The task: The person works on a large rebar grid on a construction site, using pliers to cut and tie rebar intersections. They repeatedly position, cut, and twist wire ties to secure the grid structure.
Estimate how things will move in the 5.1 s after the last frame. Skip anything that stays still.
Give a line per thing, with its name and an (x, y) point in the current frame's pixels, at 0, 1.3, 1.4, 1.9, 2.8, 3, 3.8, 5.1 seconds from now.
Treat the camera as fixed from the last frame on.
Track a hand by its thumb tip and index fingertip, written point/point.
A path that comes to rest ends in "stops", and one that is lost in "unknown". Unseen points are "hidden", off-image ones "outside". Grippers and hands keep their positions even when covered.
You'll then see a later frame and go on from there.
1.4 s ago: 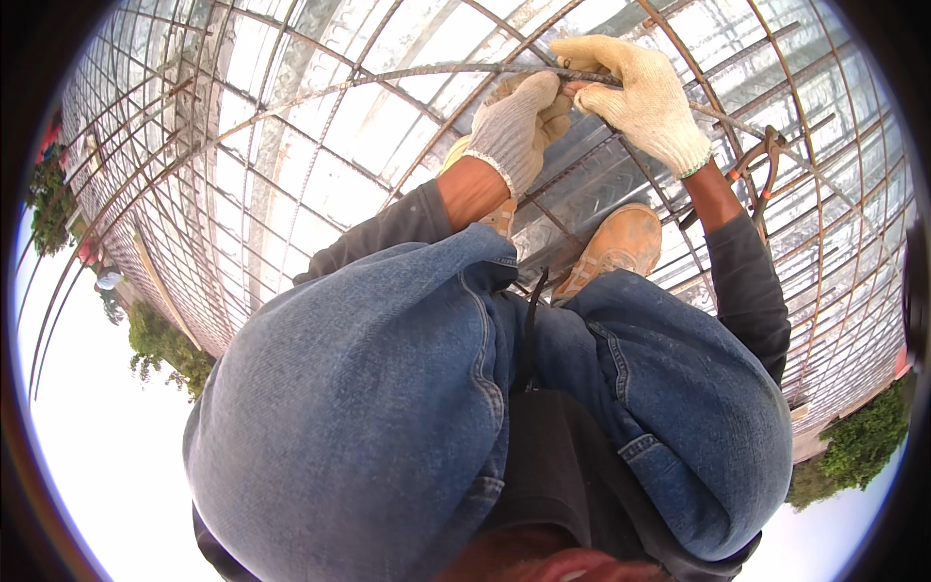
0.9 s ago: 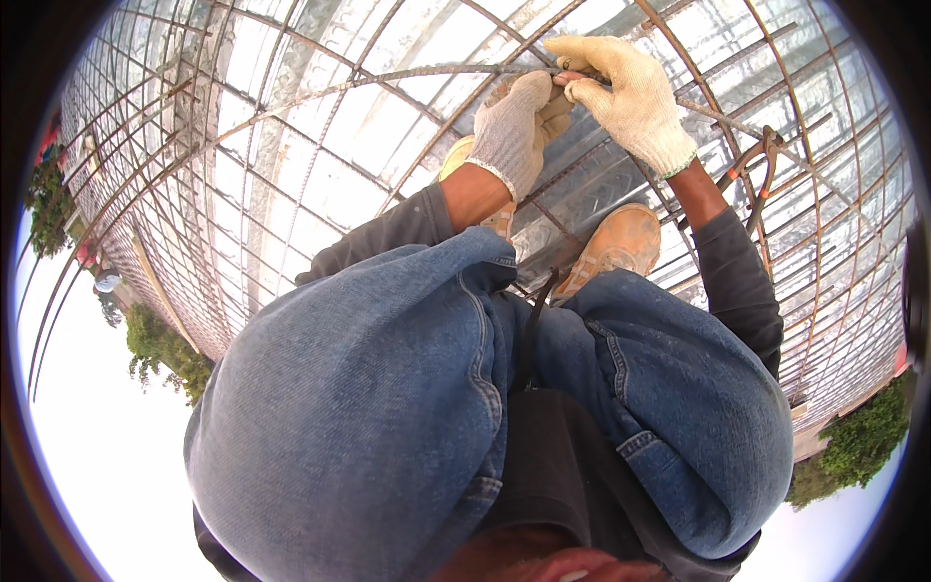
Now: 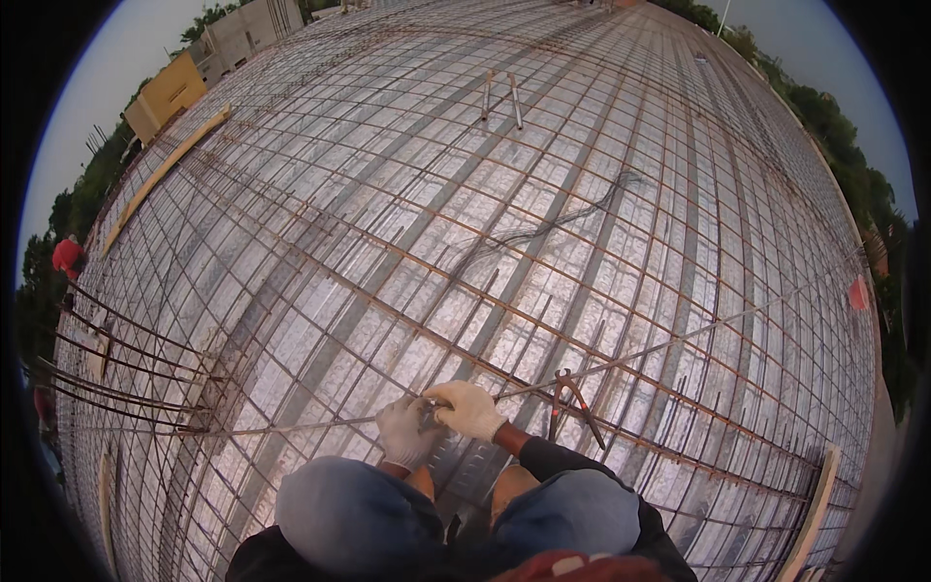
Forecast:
right hand: (438, 414)/(428, 394) (445, 415)/(435, 402) (444, 415)/(436, 403) (443, 414)/(439, 404) (441, 410)/(439, 400) (443, 412)/(439, 401) (451, 416)/(449, 403) (456, 416)/(446, 408)

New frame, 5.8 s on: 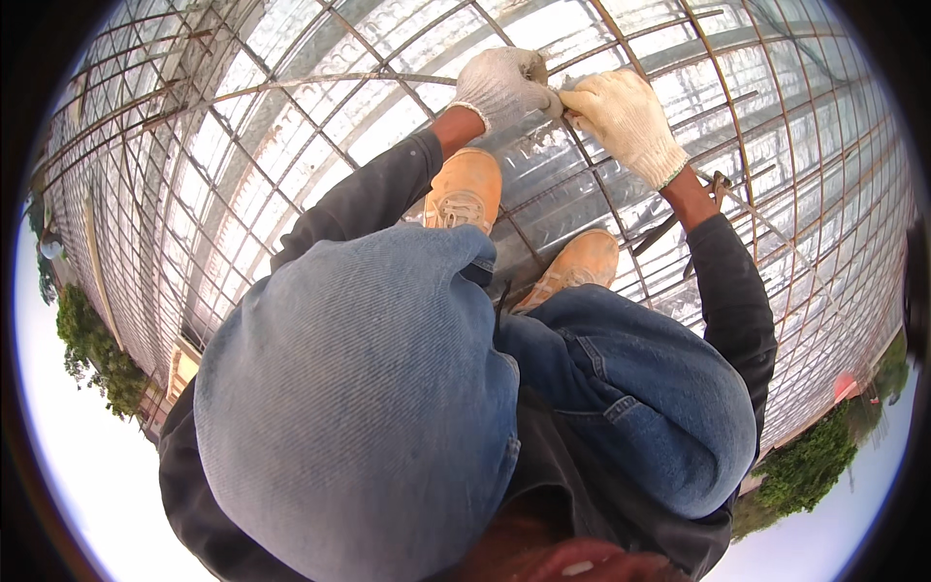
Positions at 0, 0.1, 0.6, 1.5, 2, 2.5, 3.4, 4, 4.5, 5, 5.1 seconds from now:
pliers with orange-banded handles: (713, 195) (713, 195) (713, 195) (701, 204) (703, 205) (729, 191) (615, 80) (601, 79) (599, 94) (614, 118) (614, 119)
left hand: (551, 103)/(535, 84) (549, 105)/(535, 86) (538, 112)/(536, 84) (558, 113)/(558, 91) (558, 116)/(556, 82) (447, 102)/(432, 58) (254, 215)/(257, 227) (258, 218)/(261, 227) stops
right hand: (575, 115)/(567, 100) (575, 113)/(570, 103) (569, 104)/(579, 98) (675, 207)/(732, 220) (684, 221)/(717, 213) (706, 210)/(730, 178) (675, 94)/(648, 67) (675, 97)/(639, 64) (653, 106)/(646, 91) (649, 134)/(666, 133) (645, 144)/(663, 149)

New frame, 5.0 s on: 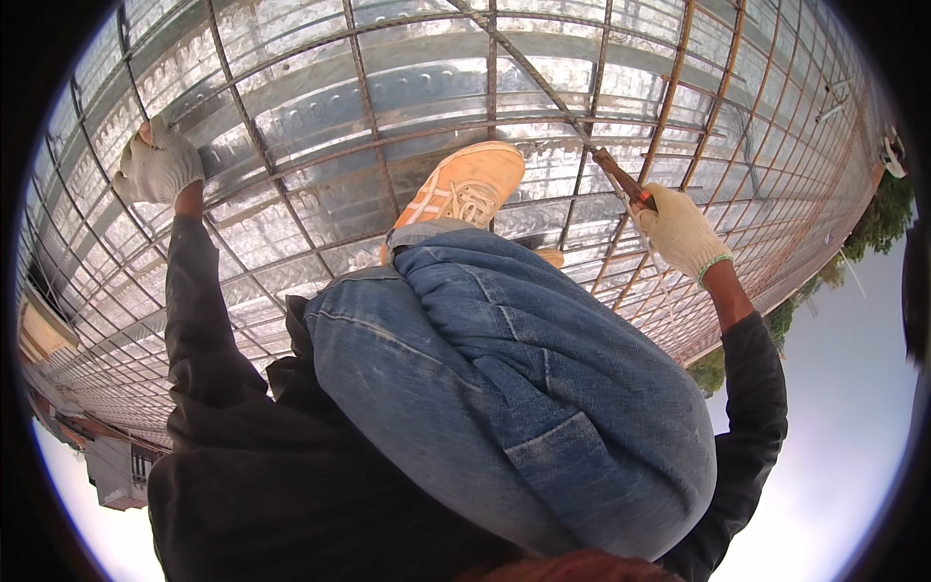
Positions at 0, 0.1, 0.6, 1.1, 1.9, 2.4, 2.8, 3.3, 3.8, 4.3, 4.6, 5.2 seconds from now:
pliers with orange-banded handles: (630, 191) (634, 194) (654, 166) (653, 189) (647, 192) (657, 171) (658, 177) (655, 163) (657, 167) (652, 195) (649, 187) (655, 177)
right hand: (642, 210)/(647, 209) (637, 217)/(641, 221) (695, 176)/(687, 148) (677, 225)/(676, 214) (674, 228)/(662, 234) (683, 203)/(673, 190) (696, 219)/(694, 183) (702, 175)/(699, 154) (697, 183)/(702, 170) (672, 224)/(659, 221) (679, 243)/(679, 203) (685, 221)/(691, 189)

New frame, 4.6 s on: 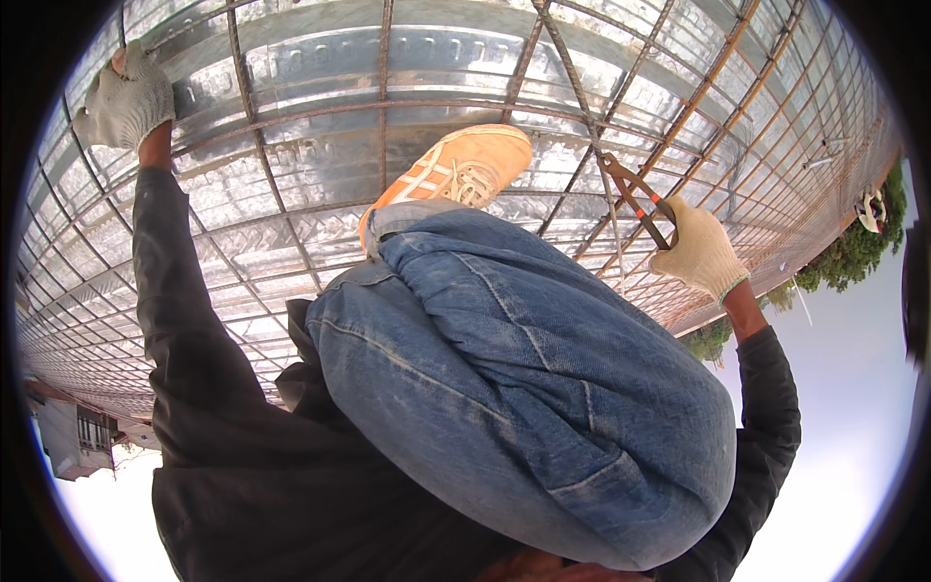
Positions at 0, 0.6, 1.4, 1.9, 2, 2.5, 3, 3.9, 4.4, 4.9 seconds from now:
pliers with orange-banded handles: (642, 199) (648, 190) (652, 190) (645, 203) (640, 203) (671, 146) hidden (677, 339) (593, 301) (664, 204)
left hand: (141, 44)/(131, 54) (140, 44)/(126, 57) (139, 42)/(129, 51) (140, 38)/(129, 55) (141, 38)/(131, 52) (152, 37)/(140, 50) (150, 39)/(142, 50) (145, 23)/(135, 40) (135, 31)/(124, 48) (129, 46)/(120, 58)
right hand: (662, 259)/(666, 220) (668, 238)/(680, 209) (689, 236)/(695, 194) (660, 234)/(656, 253) (656, 233)/(643, 259) (667, 197)/(641, 197) unknown

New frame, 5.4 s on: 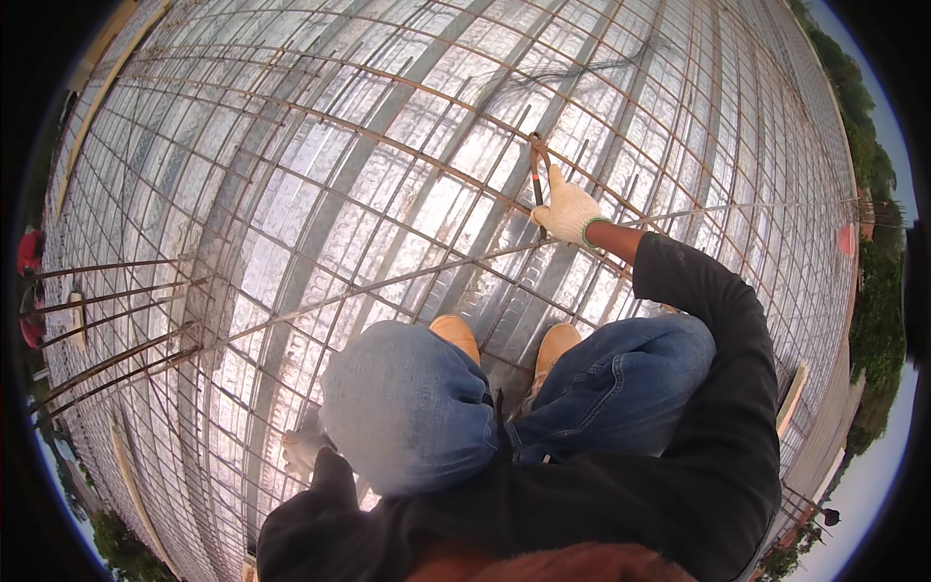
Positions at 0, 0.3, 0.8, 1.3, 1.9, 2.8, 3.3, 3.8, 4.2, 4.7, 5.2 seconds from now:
left hand: (297, 422)/(299, 435) (286, 404)/(285, 416) (444, 113)/(426, 101) (526, 112)/(512, 94) (497, 99)/(490, 88) (492, 108)/(485, 114) (487, 114)/(482, 114) (483, 108)/(474, 107) (482, 109)/(470, 103) (496, 113)/(491, 104) (493, 128)/(476, 121)
right hand: (538, 212)/(557, 180) (576, 187)/(583, 164) (576, 207)/(592, 173) (582, 217)/(597, 178) stops

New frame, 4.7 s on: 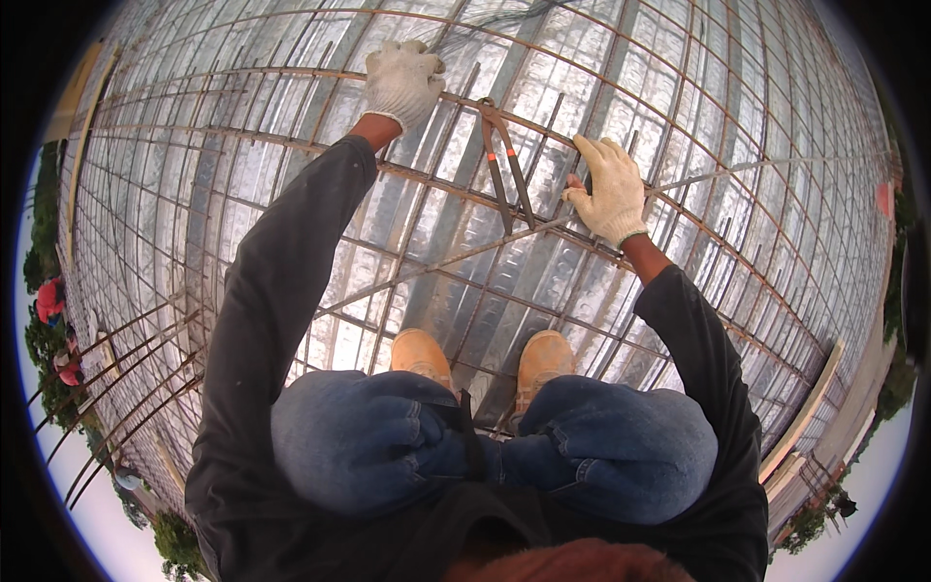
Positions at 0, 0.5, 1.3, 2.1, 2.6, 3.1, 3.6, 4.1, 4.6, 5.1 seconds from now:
long strand of tie wire: (454, 47) (447, 49) (391, 101) (248, 203) (342, 283) (489, 234) (488, 231) (535, 247) (534, 223) (387, 319)
left hand: (440, 79)/(433, 69) (435, 100)/(414, 96) (376, 169)/(352, 171) (214, 250)/(213, 266) (331, 352)/(320, 350) (362, 325)/(343, 318) (347, 340)/(334, 333) (319, 330)/(302, 335) (279, 323)/(268, 327) (380, 316)/(373, 316)
right hand: (569, 185)/(581, 139) (569, 186)/(582, 140) (569, 182)/(584, 139) (558, 182)/(572, 139) (401, 175)/(353, 182) (642, 139)/(642, 143) (665, 112)/(652, 99) (785, 155)/(776, 143) (852, 117)/(846, 120) (405, 341)/(407, 325)

